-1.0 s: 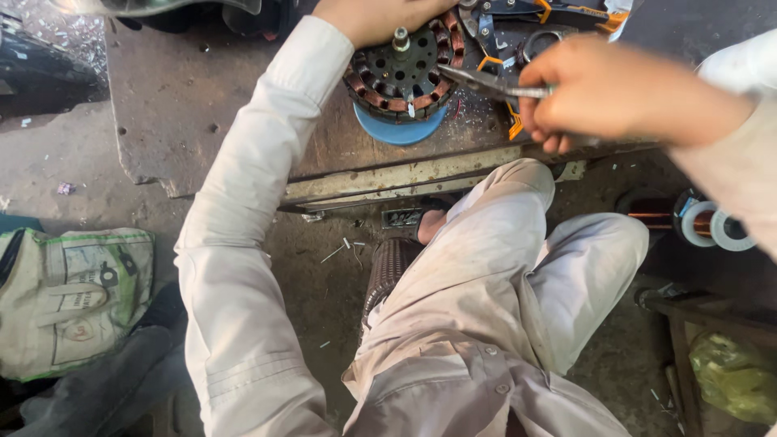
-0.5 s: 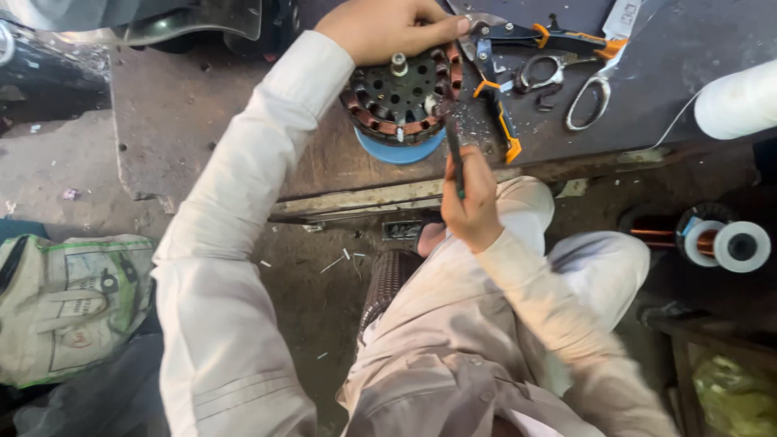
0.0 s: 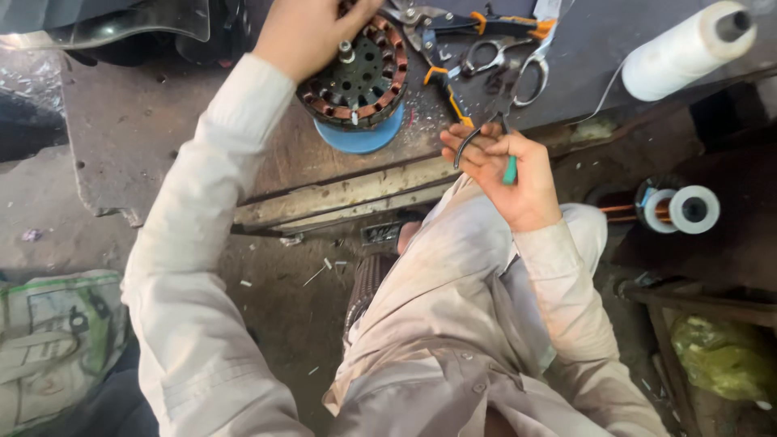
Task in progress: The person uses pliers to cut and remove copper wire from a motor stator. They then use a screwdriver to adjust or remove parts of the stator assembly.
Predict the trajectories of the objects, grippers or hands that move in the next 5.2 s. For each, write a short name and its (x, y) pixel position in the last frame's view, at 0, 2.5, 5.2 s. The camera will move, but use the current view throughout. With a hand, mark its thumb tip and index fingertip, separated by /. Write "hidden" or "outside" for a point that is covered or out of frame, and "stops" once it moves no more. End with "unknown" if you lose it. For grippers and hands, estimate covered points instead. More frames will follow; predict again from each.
pliers with one green grip: (500, 121) (450, 94) (483, 107)
left hand: (376, 7)/outside (399, 38)/(379, 34) (369, 3)/(346, 14)
right hand: (495, 148)/(491, 135) (469, 123)/(472, 133) (486, 152)/(469, 143)

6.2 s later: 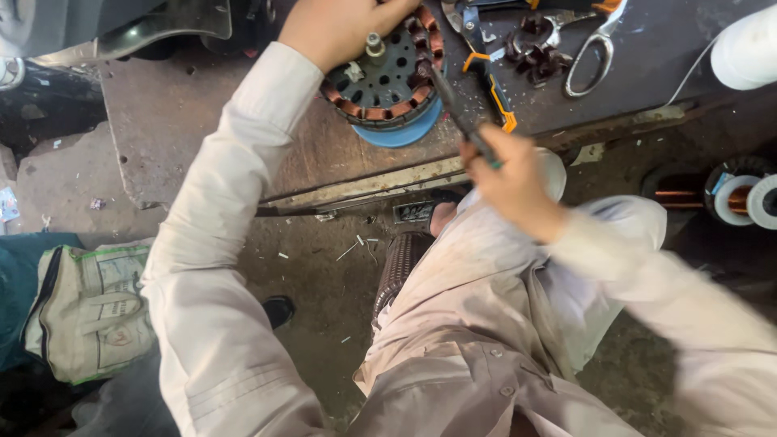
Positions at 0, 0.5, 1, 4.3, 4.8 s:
pliers with one green grip: (464, 121) (534, 103) (490, 86) (482, 92) (452, 109)
round motor stator with copper windings: hidden hidden (375, 68) hidden (357, 69)
right hand: (468, 154)/(463, 154) (513, 147)/(508, 132) (528, 124)/(523, 133) (516, 124)/(513, 134) (471, 144)/(470, 142)

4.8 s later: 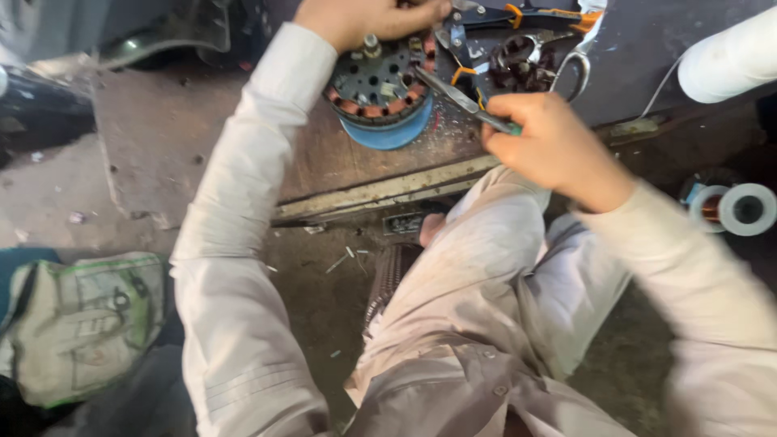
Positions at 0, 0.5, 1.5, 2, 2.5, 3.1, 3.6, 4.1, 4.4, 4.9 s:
pliers with one green grip: (471, 107) (459, 124) (494, 104) (493, 109) (487, 102) (462, 104) (571, 112) (633, 131) (590, 94) (638, 134)
round motor stator with copper windings: (379, 70) (386, 61) (387, 72) (390, 73) (392, 74) (390, 64) (405, 86) (435, 131) stops
left hand: (448, 8)/(432, 23) (454, 1)/outside (453, 9)/(434, 3) unknown
right hand: (489, 139)/(487, 138) (461, 155)/(462, 152) (530, 127)/(514, 145) (537, 126)/(529, 146) (525, 121)/(507, 145) (484, 136)/(489, 127) (574, 150)/(559, 121) (623, 184)/(626, 162) (601, 123)/(595, 89) (607, 196)/(612, 158)

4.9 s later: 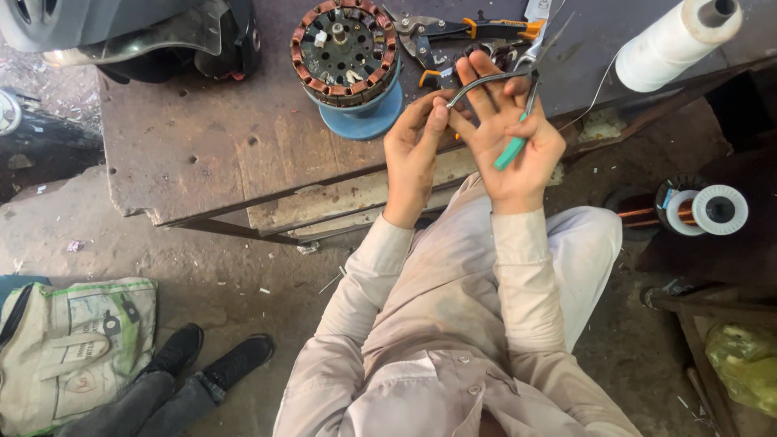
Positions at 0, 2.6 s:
pliers with one green grip: (524, 75) (431, 54)
right hand: (513, 134)/(509, 98) (474, 66)/(463, 77)

